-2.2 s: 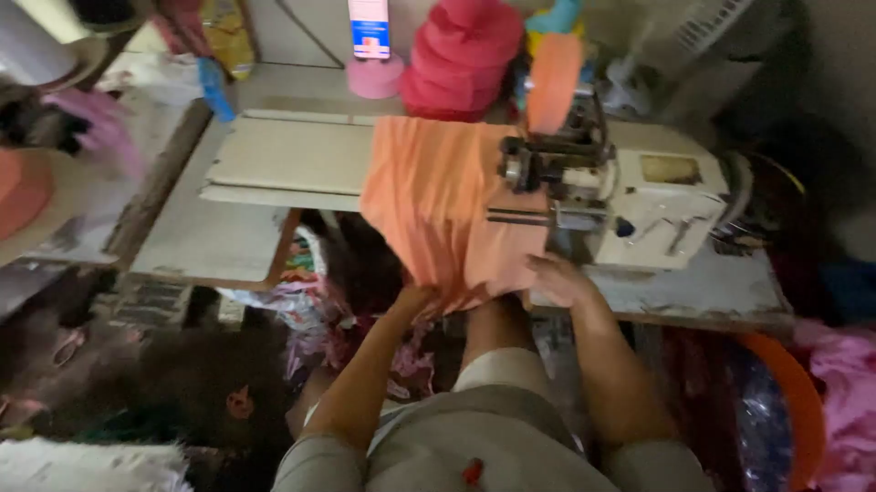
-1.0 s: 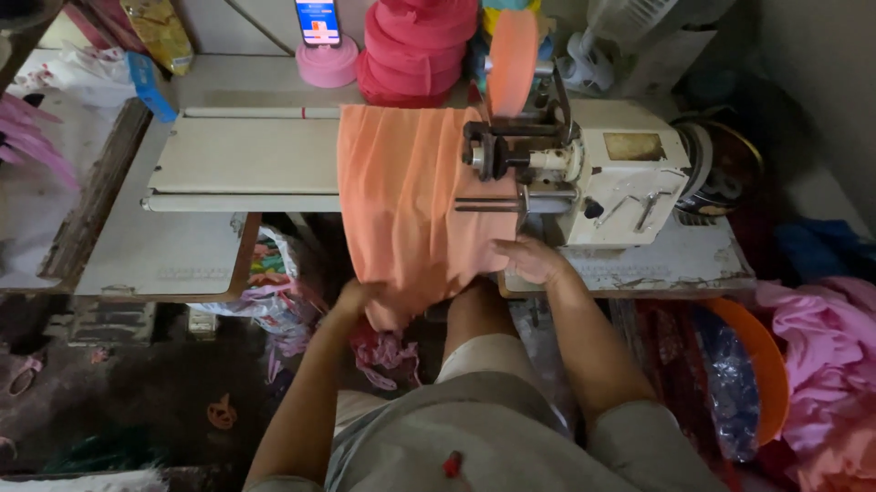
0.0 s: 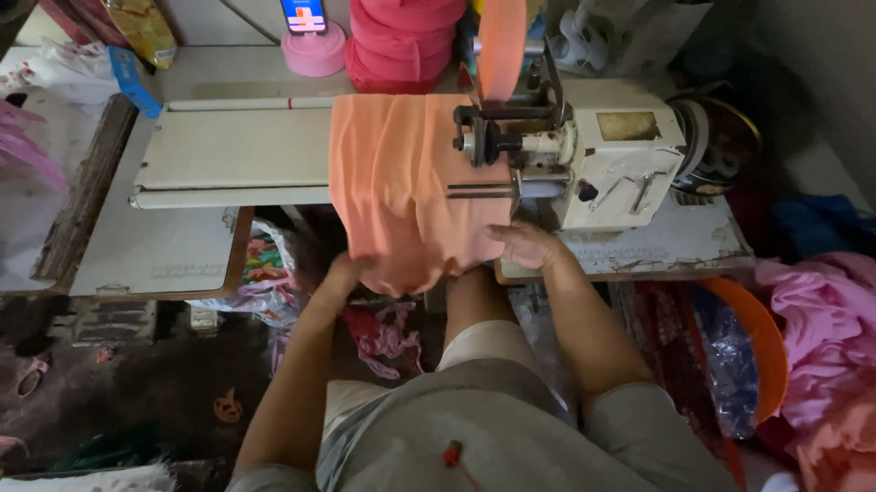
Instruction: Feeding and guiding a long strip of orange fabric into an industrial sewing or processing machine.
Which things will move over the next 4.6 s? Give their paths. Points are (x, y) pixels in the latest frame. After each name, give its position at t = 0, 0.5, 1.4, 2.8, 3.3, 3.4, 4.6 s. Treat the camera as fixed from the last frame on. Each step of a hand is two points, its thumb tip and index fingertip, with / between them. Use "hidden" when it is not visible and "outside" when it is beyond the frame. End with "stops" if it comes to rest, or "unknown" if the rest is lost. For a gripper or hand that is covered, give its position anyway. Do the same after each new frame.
left hand: (366, 252)/(362, 248) (363, 254)/(370, 248) (369, 262)/(373, 263) (358, 255)/(359, 244) (354, 249)/(356, 240) (362, 257)/(362, 248) (361, 256)/(358, 248)

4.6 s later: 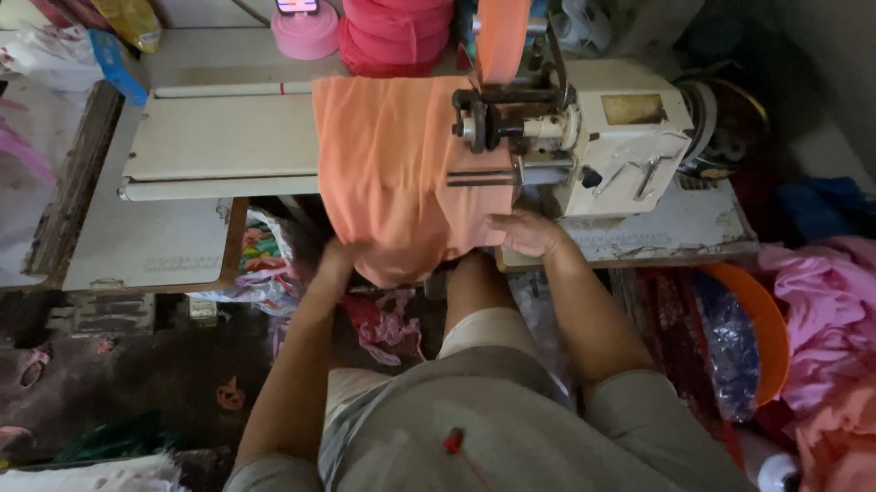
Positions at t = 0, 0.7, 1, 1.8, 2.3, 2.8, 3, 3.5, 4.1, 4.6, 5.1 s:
left hand: (357, 243)/(354, 235) (366, 267)/(365, 258) (363, 241)/(358, 229) (381, 257)/(380, 252) (358, 228)/(363, 225) (369, 262)/(368, 256) (359, 230)/(356, 225) (373, 238)/(368, 224) (369, 224)/(371, 221) (369, 234)/(369, 218) (390, 245)/(392, 237)

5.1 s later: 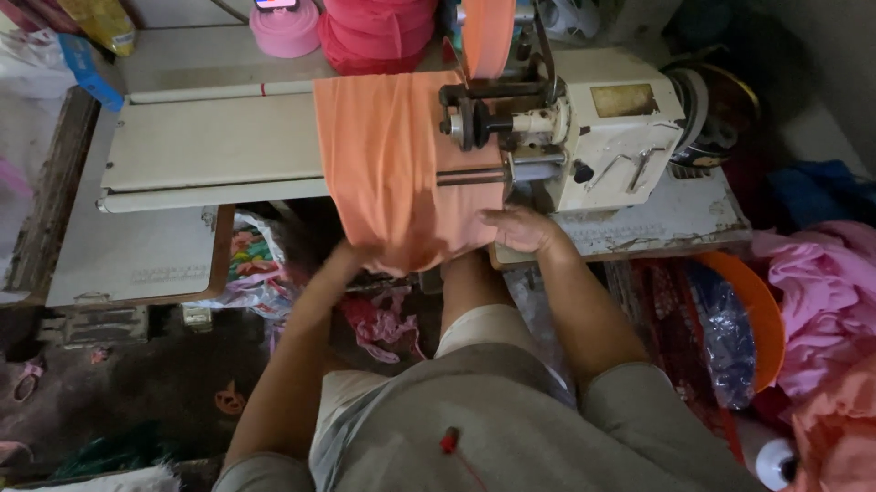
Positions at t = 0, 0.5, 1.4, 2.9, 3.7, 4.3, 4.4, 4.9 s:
left hand: (382, 242)/(384, 234) (357, 221)/(361, 219) (379, 250)/(372, 238) (365, 245)/(365, 237) (379, 265)/(377, 253) (357, 231)/(363, 222) (370, 253)/(369, 247) (378, 244)/(378, 241)

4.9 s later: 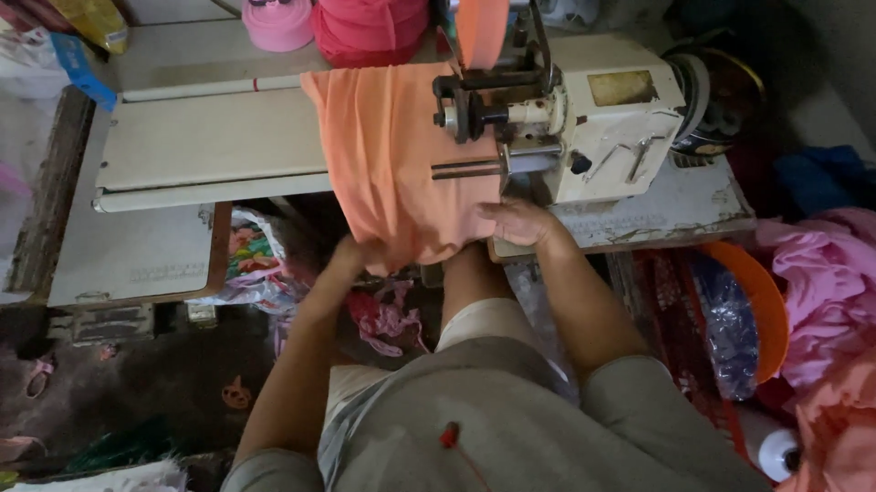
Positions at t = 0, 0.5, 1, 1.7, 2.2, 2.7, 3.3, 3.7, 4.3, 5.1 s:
left hand: (378, 241)/(378, 238) (353, 227)/(352, 219) (357, 224)/(359, 209) (340, 221)/(340, 210) (361, 241)/(358, 233) (387, 261)/(379, 271) (325, 214)/(331, 200) (349, 211)/(354, 210) (378, 245)/(374, 249) (384, 256)/(380, 246)

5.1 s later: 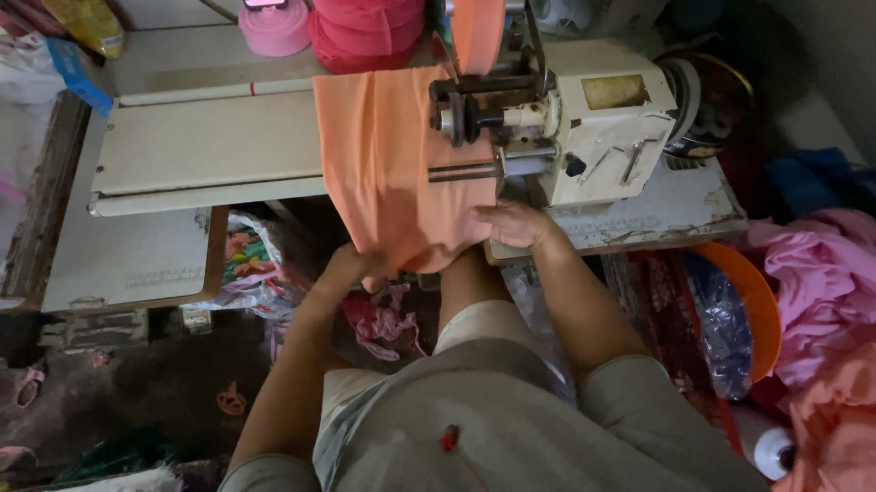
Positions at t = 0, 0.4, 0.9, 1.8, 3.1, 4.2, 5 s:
left hand: (383, 258)/(379, 248) (362, 244)/(361, 243) (338, 233)/(346, 225) (354, 218)/(357, 215) (335, 219)/(338, 211) (368, 251)/(363, 245) (377, 272)/(372, 273)
right hand: (478, 210)/(462, 214) (472, 210)/(456, 216) (472, 207)/(459, 214) (473, 202)/(459, 203) (483, 199)/(480, 191) (471, 210)/(459, 211) (494, 214)/(508, 226)

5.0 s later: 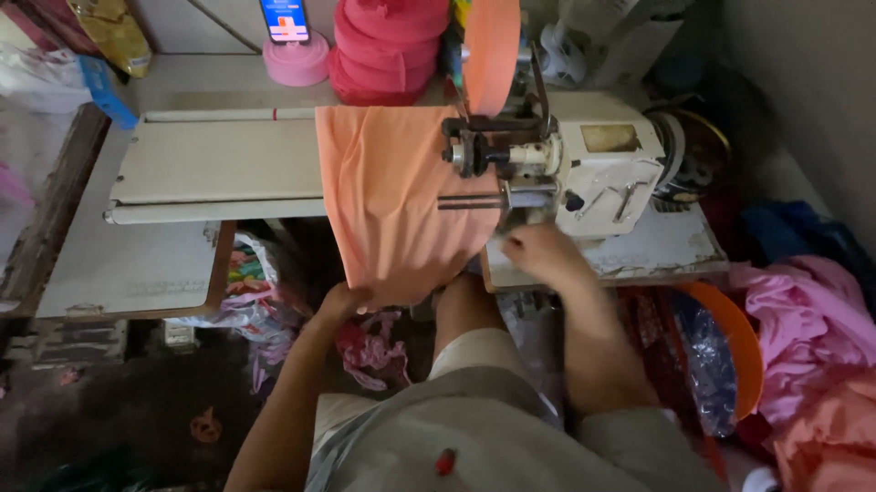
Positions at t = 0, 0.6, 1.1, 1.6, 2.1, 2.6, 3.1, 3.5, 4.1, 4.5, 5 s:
roll of orange fabric strip: (491, 56) (488, 40) (482, 39) (482, 35) (479, 37) (482, 36) (485, 37) (485, 38) (463, 26) (479, 33) (485, 36)
left hand: (374, 297)/(368, 298) (367, 297)/(370, 297) (367, 296)/(365, 296) (372, 294)/(377, 288) (376, 289)/(379, 282) (378, 290)/(383, 273) (383, 291)/(384, 277) (379, 294)/(383, 290) stops
right hand: (496, 242)/(508, 255) (518, 56)/(514, 66) (523, 44)/(531, 53) (518, 47)/(525, 53) (520, 14)/(517, 24) (527, 8)/outside outside outside (495, 99)/(486, 94) (517, 130)/(501, 110) (518, 125)/(510, 118)

